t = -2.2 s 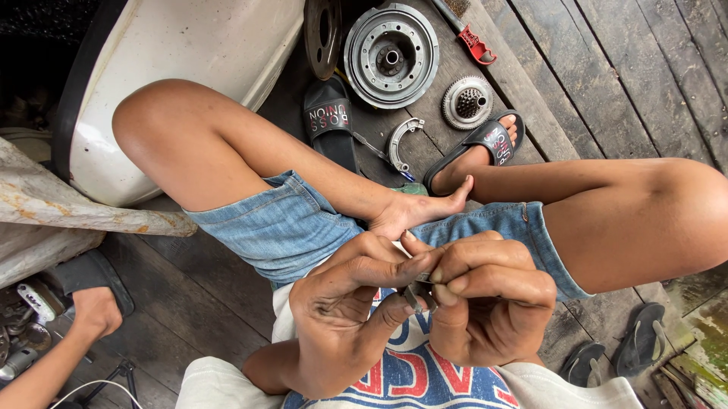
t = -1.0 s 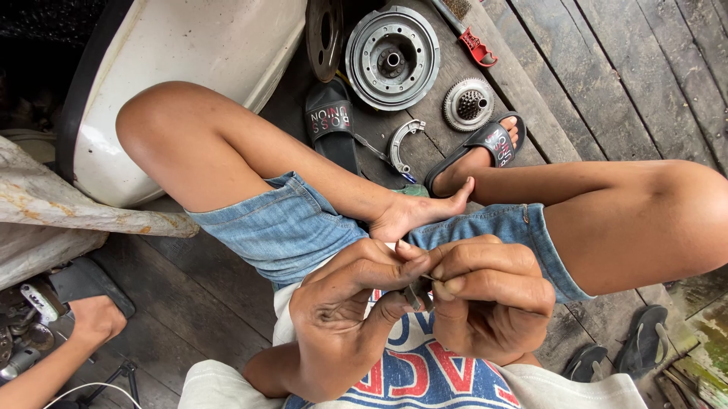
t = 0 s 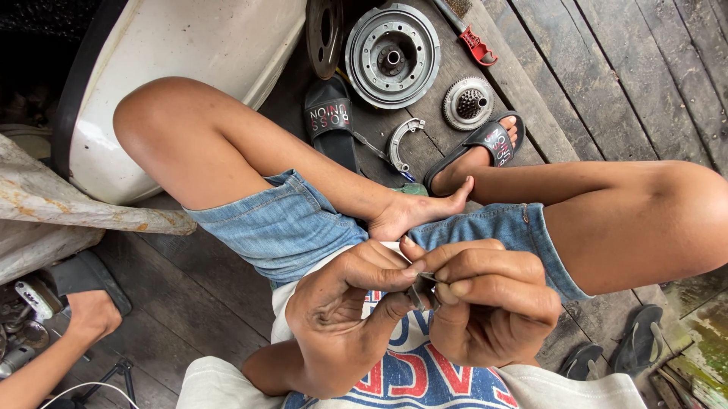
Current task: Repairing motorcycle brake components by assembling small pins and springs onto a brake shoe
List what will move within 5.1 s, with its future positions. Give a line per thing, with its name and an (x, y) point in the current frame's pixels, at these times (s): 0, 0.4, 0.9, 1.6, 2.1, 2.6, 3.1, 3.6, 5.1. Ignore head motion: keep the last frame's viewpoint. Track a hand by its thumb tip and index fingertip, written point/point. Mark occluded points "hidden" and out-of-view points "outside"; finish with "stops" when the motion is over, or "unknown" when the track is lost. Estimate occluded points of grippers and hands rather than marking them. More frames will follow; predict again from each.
thin flat metal blade: (430, 278) (430, 275) (427, 271) (430, 275) (438, 273) (454, 263) (450, 290) (438, 286) (429, 280)
left hand: (415, 297)/(406, 284) (412, 296)/(411, 285) (411, 286)/(407, 280) (414, 281)/(406, 275) (413, 283)/(409, 277) (411, 300)/(406, 293) (413, 304)/(414, 290) (409, 292)/(406, 280) (416, 289)/(411, 272)
right hand: (454, 286)/(459, 291) (453, 281)/(461, 288) (446, 277)/(448, 287) (444, 279)/(451, 284) (456, 276)/(463, 285) (478, 265)/(497, 271) (457, 303)/(485, 301) (450, 293)/(468, 305) (444, 281)/(457, 281)

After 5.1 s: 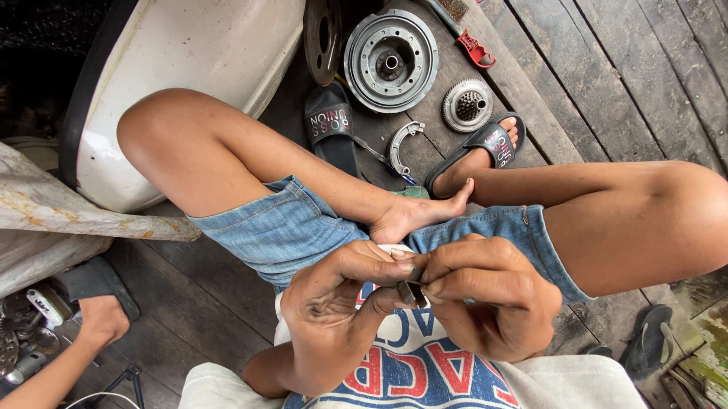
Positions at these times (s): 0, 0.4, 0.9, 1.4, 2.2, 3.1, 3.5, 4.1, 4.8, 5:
small metal pawl piece: (413, 289) (408, 286) (414, 298) (410, 298) (410, 295) (417, 379) (429, 383) (424, 375) (422, 357) (420, 354)
thin flat metal blade: (419, 283) (425, 278) (426, 286) (422, 286) (423, 293) (558, 233) (583, 219) (530, 252) (509, 332) (515, 329)
left hand: (405, 293)/(400, 275) (408, 289)/(404, 268) (394, 307)/(414, 276) (395, 292)/(408, 271) (402, 292)/(413, 271) (389, 377)/(427, 343) (409, 394)/(436, 345) (404, 374)/(430, 340) (407, 362)/(423, 328) (401, 360)/(416, 326)
right hand: (434, 284)/(446, 284) (439, 272)/(448, 270) (441, 284)/(449, 284) (436, 286)/(445, 284) (441, 278)/(445, 286) (573, 239)/(581, 229) (567, 227)/(573, 222) (544, 254)/(552, 248) (487, 342)/(495, 336) (480, 336)/(490, 329)

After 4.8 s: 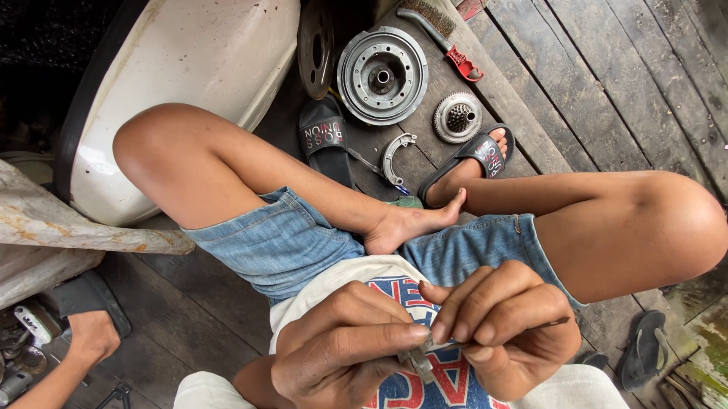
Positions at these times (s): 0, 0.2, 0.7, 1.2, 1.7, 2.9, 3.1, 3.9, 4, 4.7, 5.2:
small metal pawl piece: (416, 359) (414, 357) (408, 337) (408, 306) (410, 305) (409, 289) (408, 288) (406, 292) (408, 293) (408, 294) (410, 301)
thin flat metal blade: (500, 334) (506, 331) (445, 324) (460, 322) hidden (436, 253) (435, 276) (437, 288) (432, 293) (425, 298) (430, 290)
left hand: (402, 364)/(417, 330) (396, 363)/(410, 329) (384, 331)/(410, 311) (415, 320)/(402, 296) (417, 320)/(410, 300) (408, 299)/(398, 281) (404, 299)/(393, 293) (392, 294)/(387, 298) (393, 298)/(391, 303) (393, 295)/(389, 303) (393, 305)/(390, 310)
right hand: (480, 345)/(487, 338) (472, 338)/(482, 332) (457, 327)/(462, 317) (477, 327)/(473, 300) (441, 306)/(429, 292) (428, 276)/(421, 281) (434, 279)/(441, 266) (447, 289)/(457, 280) (446, 292)/(463, 287) (440, 297)/(459, 292) (446, 285)/(461, 285)

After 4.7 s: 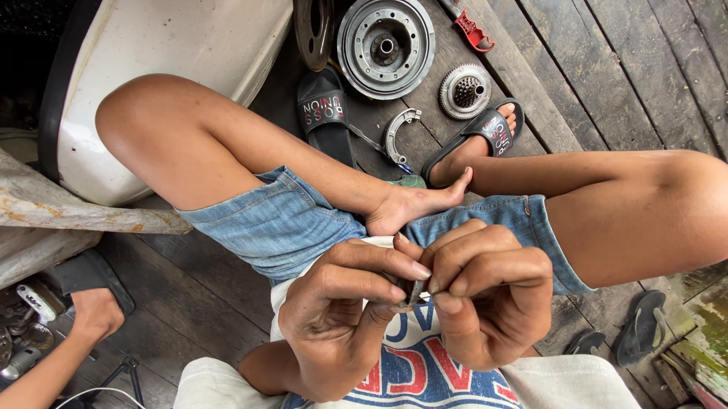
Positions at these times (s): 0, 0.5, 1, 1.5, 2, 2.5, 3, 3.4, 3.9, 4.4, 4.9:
small metal pawl piece: (414, 291) (417, 300) (416, 297) (419, 300) (415, 292) (418, 295) (418, 304) (416, 285) (407, 271) (425, 281) (425, 293)
thin flat metal blade: (432, 294) (438, 286) (434, 299) (437, 301) (434, 298) (437, 284) (438, 297) (430, 295) (473, 276) (458, 273) (449, 282)
left hand: (398, 292)/(394, 300) (398, 304)/(395, 309) (398, 304)/(398, 306) (400, 304)/(400, 306) (401, 299)/(397, 299) (404, 300)/(403, 305) (404, 308)/(402, 310) (400, 287)/(392, 295) (410, 290)/(384, 214) (422, 302)/(413, 275) (432, 318)/(401, 294)
right hand: (449, 294)/(469, 288) (457, 282)/(473, 281) (456, 304)/(475, 298) (459, 303)/(477, 297) (450, 299)/(474, 293) (459, 279)/(478, 280) (458, 299)/(482, 293) (446, 295)/(472, 293) (481, 278)/(496, 273) (471, 274)/(489, 273) (469, 281)/(485, 278)

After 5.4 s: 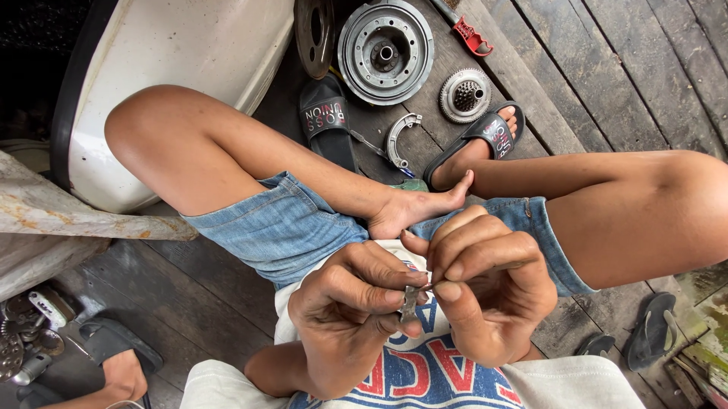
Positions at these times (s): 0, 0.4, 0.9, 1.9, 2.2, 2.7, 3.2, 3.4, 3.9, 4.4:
thin flat metal blade: (431, 285) (425, 285) (430, 292) (419, 290) (423, 296) (427, 290) (421, 302) (419, 297) (415, 300) (431, 303)
left hand: (402, 315)/(390, 307) (412, 319)/(386, 306) (415, 325)/(385, 309) (407, 316)/(387, 311) (409, 316)/(391, 316) (405, 311)/(397, 312) (411, 319)/(385, 313) (408, 317)/(385, 311) (405, 319)/(381, 312) (418, 339)/(386, 319)
right hand: (450, 283)/(458, 274) (439, 285)/(445, 280) (445, 297)/(452, 286) (437, 292)/(441, 284) (442, 297)/(447, 291) (439, 292)/(454, 296) (437, 308)/(454, 308) (431, 307)/(445, 305) (432, 304)/(445, 306) (445, 307)/(467, 305)

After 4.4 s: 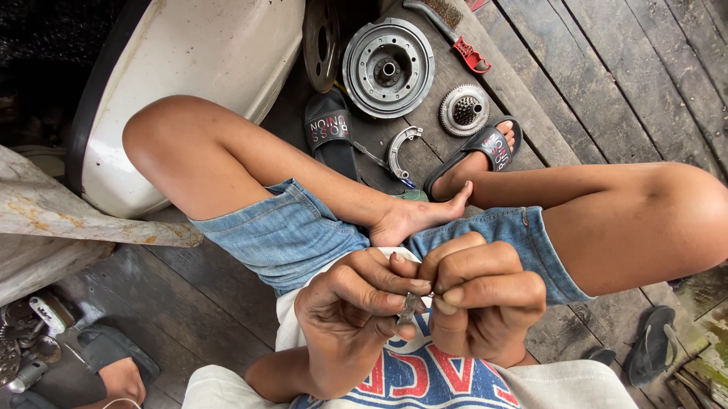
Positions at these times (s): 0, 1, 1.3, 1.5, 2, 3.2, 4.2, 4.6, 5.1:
small metal pawl piece: (409, 308) (399, 312) (403, 311) (400, 308) (398, 312) (389, 306) (389, 313) (391, 320) (387, 314)
thin flat metal blade: (435, 295) (490, 311) (489, 318) (484, 320) (477, 306) (468, 304) (474, 320) (477, 317) (468, 313)
left hand: (421, 330)/(392, 311) (420, 327)/(405, 296) (413, 316)/(411, 294) (416, 313)/(410, 292) (417, 319)/(409, 295) (394, 300)/(396, 289) (400, 307)/(394, 298) (408, 318)/(397, 306) (401, 312)/(391, 303)
right hand: (448, 299)/(468, 298) (446, 310)/(472, 309) (438, 313)/(458, 317) (431, 315)/(453, 311) (434, 313)/(441, 298) (430, 300)/(428, 290) (433, 314)/(433, 304) (435, 311)/(440, 306) (429, 306)/(432, 302)

